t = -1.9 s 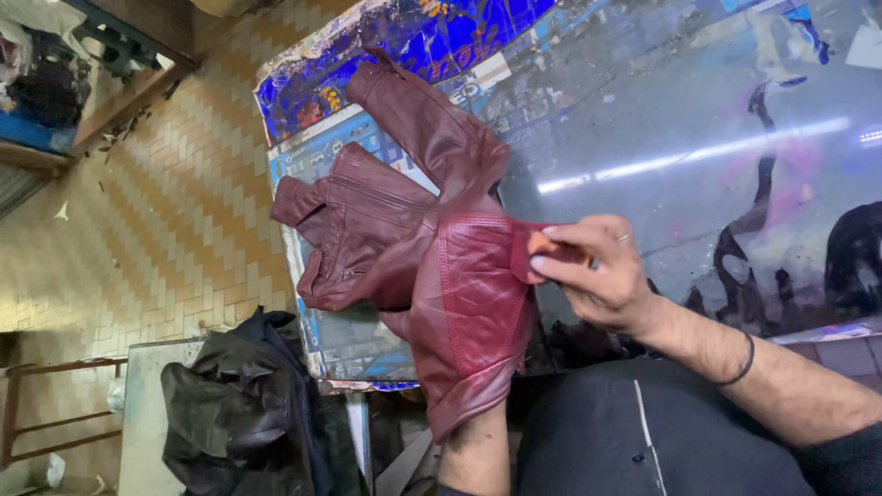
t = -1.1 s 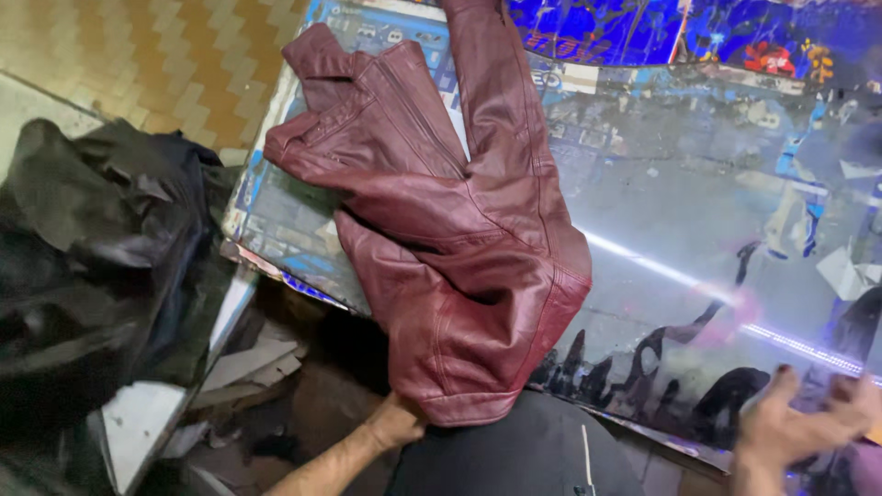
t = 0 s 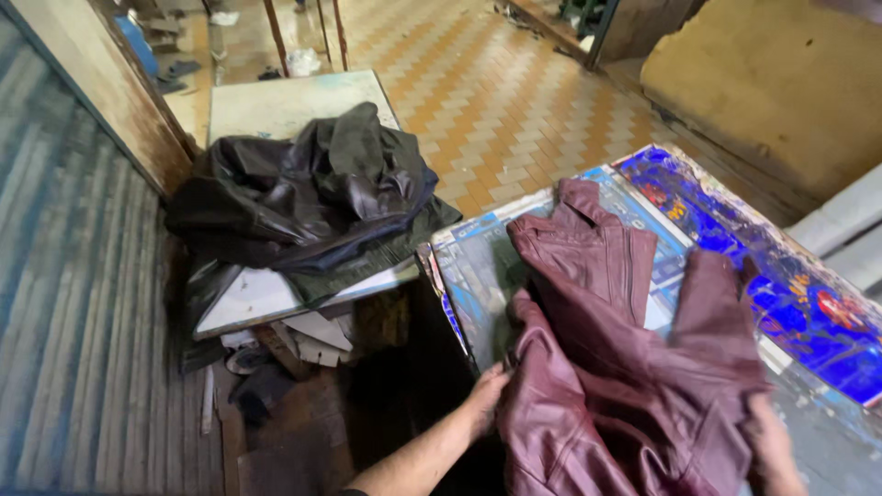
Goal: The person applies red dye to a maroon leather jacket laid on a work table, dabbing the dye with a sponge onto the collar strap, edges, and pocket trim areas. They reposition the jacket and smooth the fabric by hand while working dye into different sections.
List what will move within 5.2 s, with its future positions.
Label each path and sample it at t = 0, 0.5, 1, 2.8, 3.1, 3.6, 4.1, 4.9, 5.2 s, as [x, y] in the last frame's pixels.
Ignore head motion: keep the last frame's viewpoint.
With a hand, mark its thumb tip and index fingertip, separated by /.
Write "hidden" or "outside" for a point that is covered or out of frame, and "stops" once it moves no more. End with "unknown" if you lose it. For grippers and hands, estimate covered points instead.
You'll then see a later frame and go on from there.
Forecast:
maroon leather jacket: [627, 365] [692, 338] [720, 297] [648, 338] [648, 338] [646, 332] [641, 324] [635, 406] [635, 414]
left hand: [521, 360]/[530, 353] [482, 278]/[497, 248] [529, 178]/[532, 173] outside outside [520, 313]/[522, 280] [504, 284]/[500, 255] [553, 279]/[560, 264] [574, 288]/[564, 250]

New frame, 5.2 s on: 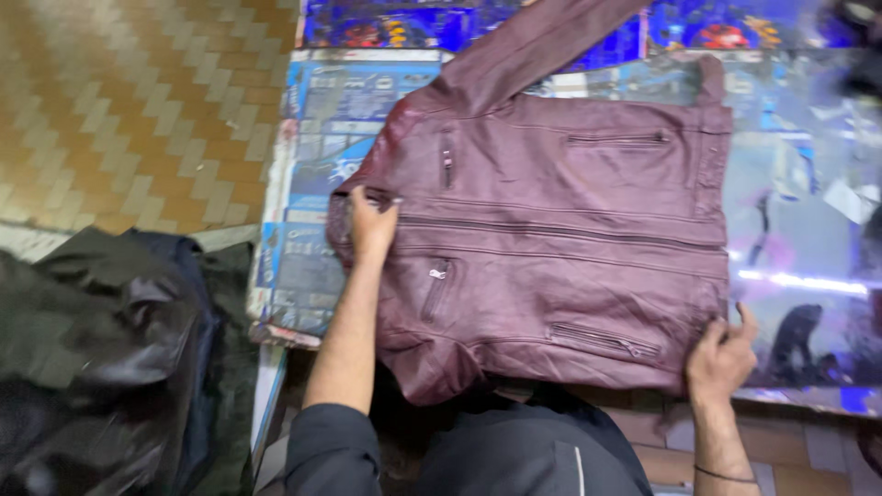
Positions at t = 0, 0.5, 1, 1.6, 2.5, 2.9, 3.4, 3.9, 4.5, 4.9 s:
maroon leather jacket: [544, 234] [530, 276] [532, 273] [529, 300] [526, 263] [531, 271] [544, 281] [545, 271] [549, 263] [532, 265]
left hand: [405, 193]/[359, 173] [377, 280]/[361, 246] [529, 189]/[551, 165] [529, 271]/[536, 237] [515, 204]/[517, 175] [496, 181]/[498, 175] [489, 193]/[493, 179] [518, 184]/[514, 165] [595, 248]/[612, 205] [612, 239]/[617, 210]
right hand: [720, 313]/[743, 304] [712, 393]/[750, 384] [722, 357]/[756, 344] [743, 276]/[799, 250] [714, 185]/[743, 169] [705, 181]/[735, 166] [721, 221]/[762, 208] [730, 182]/[756, 180] [733, 173]/[757, 172] [722, 242]/[767, 219]

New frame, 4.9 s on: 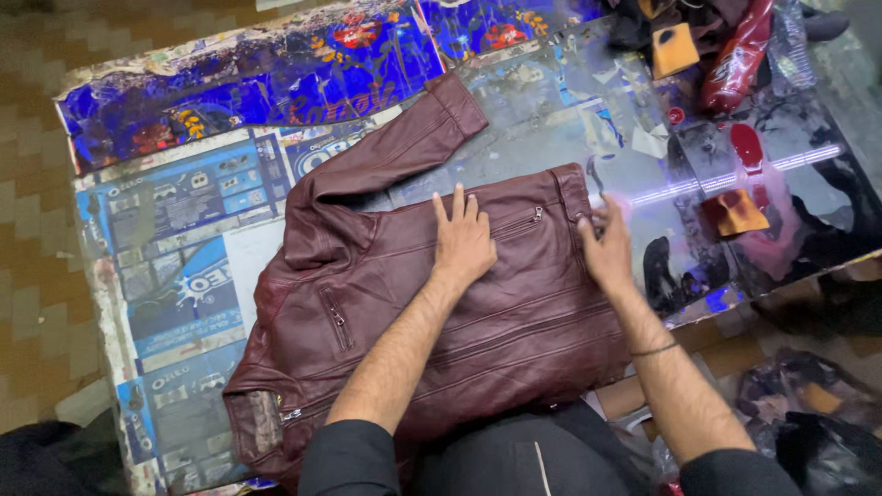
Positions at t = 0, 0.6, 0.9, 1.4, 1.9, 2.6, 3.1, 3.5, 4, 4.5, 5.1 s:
maroon leather jacket: [420, 310] [441, 311] [448, 312] [461, 308] [440, 298] [440, 298] [440, 298] [443, 303] [420, 310] [415, 294] [511, 242]
orange sponge stained with red dye: [735, 214] [735, 214] [735, 214] [735, 214] [727, 215] [756, 245] [776, 203] [758, 214] [738, 220] [630, 257] [712, 250]
left hand: [491, 240]/[485, 212] [552, 246]/[542, 196] [541, 224]/[527, 179] [539, 247]/[538, 216] [548, 254]/[541, 204] [535, 243]/[547, 220] [529, 243]/[542, 226] [539, 241]/[544, 221] [540, 152]/[544, 129] [553, 149]/[559, 139] [575, 351]/[593, 309]
right hand: [576, 212]/[600, 180] [571, 270]/[592, 248] [551, 279]/[561, 271] [576, 302]/[583, 287] [704, 228]/[717, 206] [748, 254]/[746, 241] [772, 229]/[775, 208] [761, 232]/[755, 218] [731, 230]/[745, 205] [660, 269]/[642, 248] [722, 254]/[741, 228]

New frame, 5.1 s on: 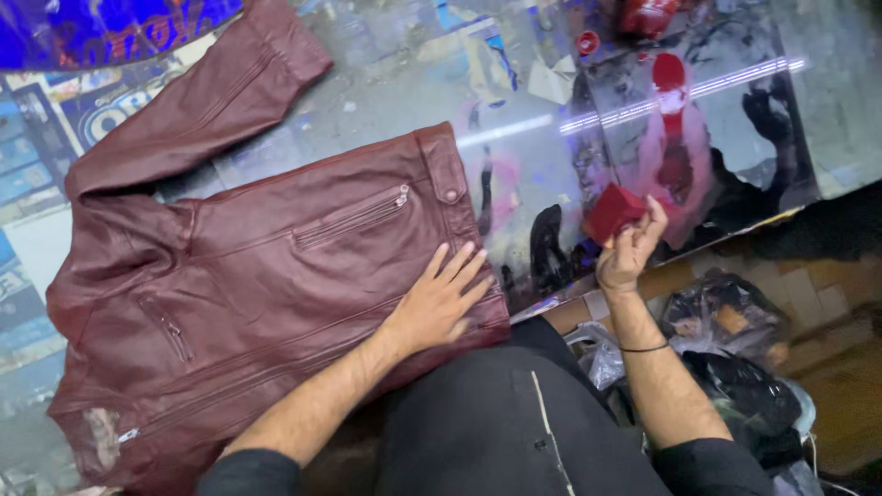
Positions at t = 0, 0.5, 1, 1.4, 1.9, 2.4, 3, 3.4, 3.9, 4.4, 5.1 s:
orange sponge stained with red dye: [615, 215] [582, 210] [585, 213] [587, 218] [605, 228] [619, 228] [636, 224] [546, 194] [482, 147] [467, 151] [465, 150]
left hand: [466, 324]/[487, 280] [464, 333]/[487, 313] [490, 331]/[502, 321] [470, 322]/[485, 315] [442, 200]/[411, 152] [439, 181]/[450, 149] [446, 139]/[463, 99] [461, 91]/[462, 78] [463, 87]/[463, 73] [465, 87]/[466, 71] [465, 85]/[461, 57]
right hand: [629, 215]/[656, 183] [590, 214]/[617, 180] [589, 216]/[617, 180] [590, 223]/[619, 188] [616, 237]/[646, 203] [634, 238]/[663, 205] [649, 234]/[679, 200] [550, 212]/[566, 179] [473, 158]/[475, 142] [466, 156]/[468, 145] [465, 159]/[464, 148]

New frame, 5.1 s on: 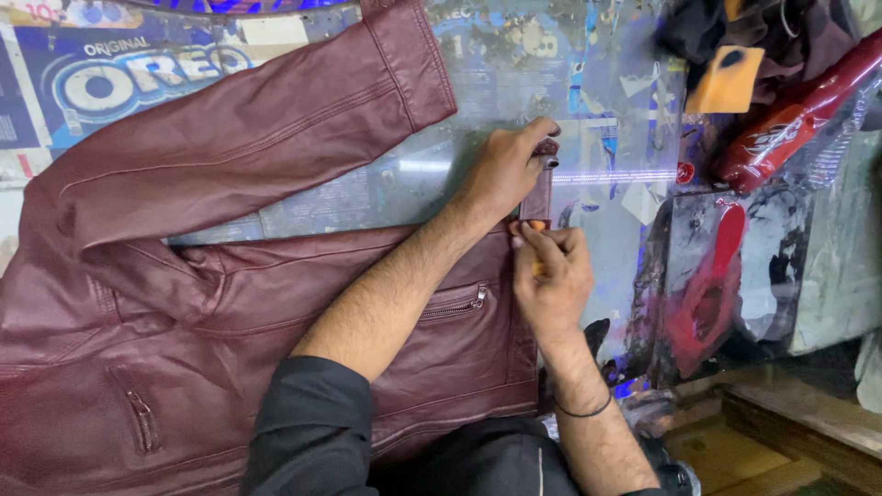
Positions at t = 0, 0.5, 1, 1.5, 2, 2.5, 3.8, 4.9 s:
maroon leather jacket: [255, 344] [259, 335] [258, 335] [260, 335] [262, 331] [375, 273] stops
orange sponge stained with red dye: [536, 236] [542, 217] [537, 173] [524, 210] [536, 144] [595, 159] [617, 296] [617, 296]
left hand: [545, 158]/[554, 131] [541, 146]/[550, 136] [532, 140]/[541, 115] [528, 140]/[536, 99] [520, 140]/[520, 92] [506, 111]/[512, 88] [480, 277]/[518, 274] [475, 276]/[530, 262]
right hand: [526, 239]/[530, 229] [546, 229]/[537, 214] [549, 196]/[533, 188] [543, 217]/[524, 210] [541, 166]/[540, 155] [595, 179]/[603, 162] [653, 312]/[653, 275] [649, 305]/[657, 271]

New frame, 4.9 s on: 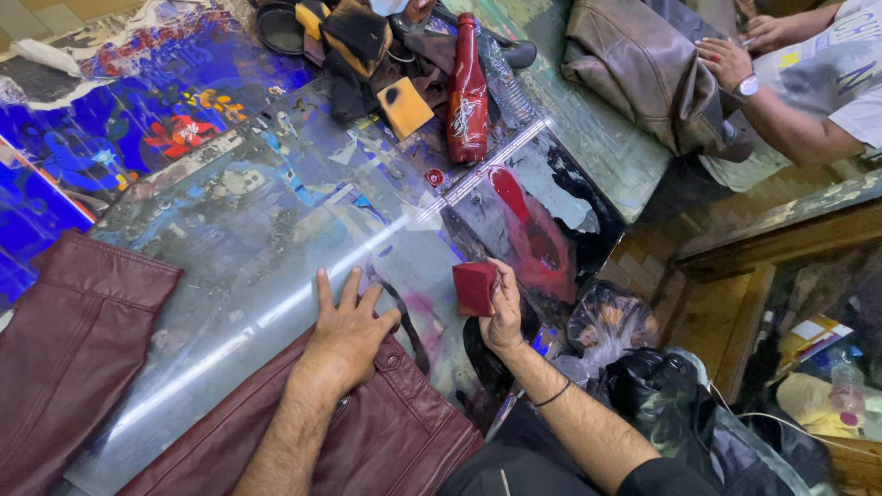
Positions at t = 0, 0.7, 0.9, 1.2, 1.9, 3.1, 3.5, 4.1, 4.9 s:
maroon leather jacket: [241, 455] [296, 442] [293, 441] [298, 443] [286, 448] outside outside outside outside
orange sponge stained with red dye: [475, 288] [476, 290] [478, 288] [480, 288] [482, 289] [322, 246] [331, 257] [333, 257] [320, 227]
left hand: [361, 361]/[396, 315] [341, 286]/[343, 249] [322, 276]/[311, 225] [313, 265]/[313, 251] [304, 281]/[301, 253] [313, 227]/[300, 212] [321, 219]/[297, 204] [319, 223]/[293, 205] [314, 231]/[289, 208]
right hand: [496, 278]/[489, 248] [497, 277]/[491, 249] [499, 279]/[492, 250] [499, 279]/[493, 250] [503, 279]/[495, 252] [323, 260]/[312, 253] [353, 266]/[329, 268] [353, 259]/[327, 263] [337, 241]/[320, 231]

